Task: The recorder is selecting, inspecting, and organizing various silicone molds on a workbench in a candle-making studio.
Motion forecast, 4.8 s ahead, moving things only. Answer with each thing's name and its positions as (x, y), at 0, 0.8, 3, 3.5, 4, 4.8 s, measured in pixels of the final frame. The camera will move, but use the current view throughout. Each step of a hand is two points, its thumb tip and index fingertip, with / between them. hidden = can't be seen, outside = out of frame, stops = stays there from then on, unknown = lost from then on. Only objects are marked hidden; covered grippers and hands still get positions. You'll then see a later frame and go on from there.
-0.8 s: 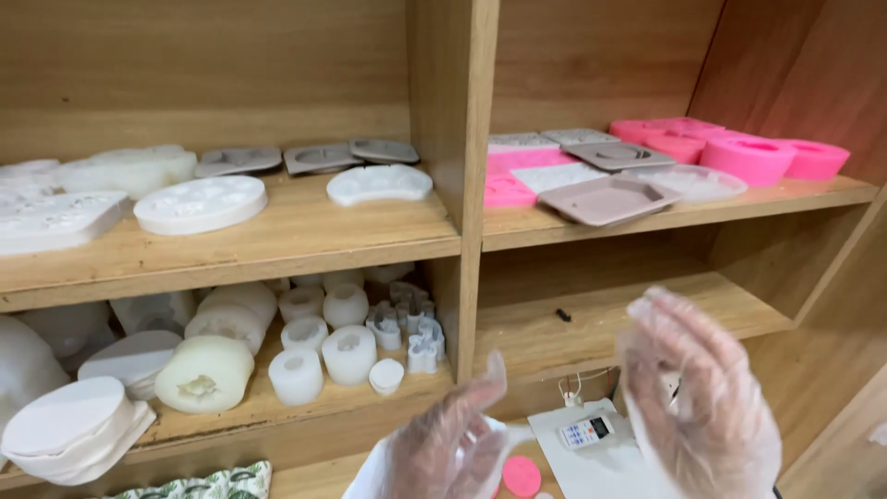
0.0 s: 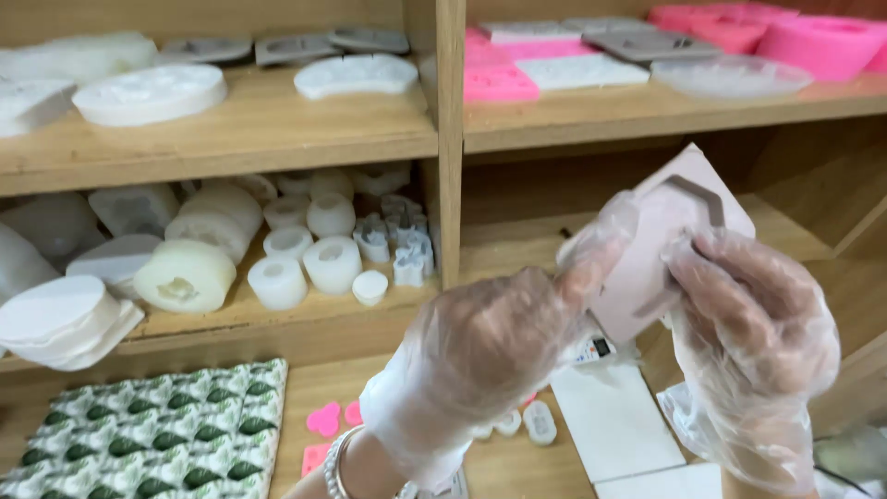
mauve rectangular mold with polygonal cavity: (656, 243) (512, 479) hidden hidden hidden hidden
gray square mold with oval ring cavity: (671, 28) (671, 28) (671, 28) (671, 28) (681, 9) (790, 138)
left hand: (564, 293)/(596, 225) outside unknown
right hand: (682, 265)/(674, 265) (521, 461)/(510, 452) (764, 45)/(766, 3) (648, 52)/(654, 31) (682, 29)/(657, 39) (792, 231)/(782, 201)

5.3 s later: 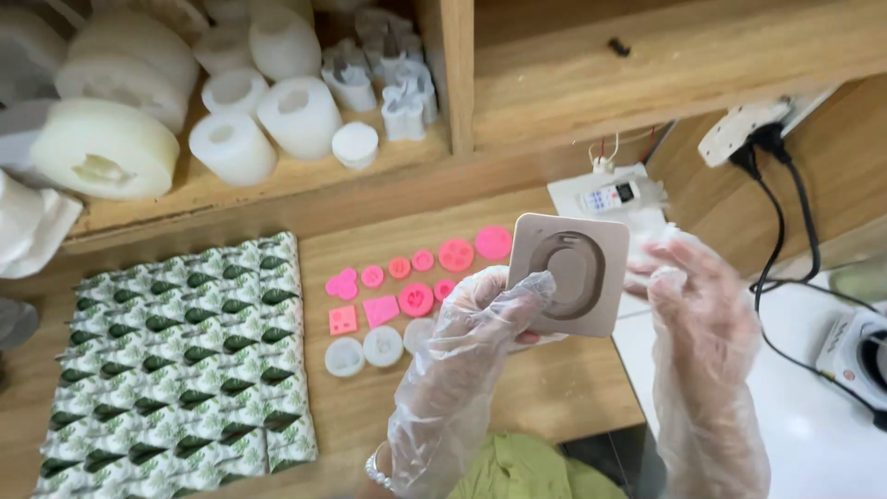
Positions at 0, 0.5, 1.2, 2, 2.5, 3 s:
gray square mold with oval ring cavity: (568, 274) (582, 326) (543, 305) (537, 310) (539, 329) hidden
left hand: (537, 288)/(551, 284) (509, 385)/(508, 376) (476, 396)/(478, 393) (473, 390)/(472, 386) (491, 403)/(483, 389) unknown
right hand: (657, 288)/(684, 250) (597, 328)/(597, 317) (556, 304)/(557, 294) (557, 300)/(568, 309) (666, 268)/(678, 258) outside

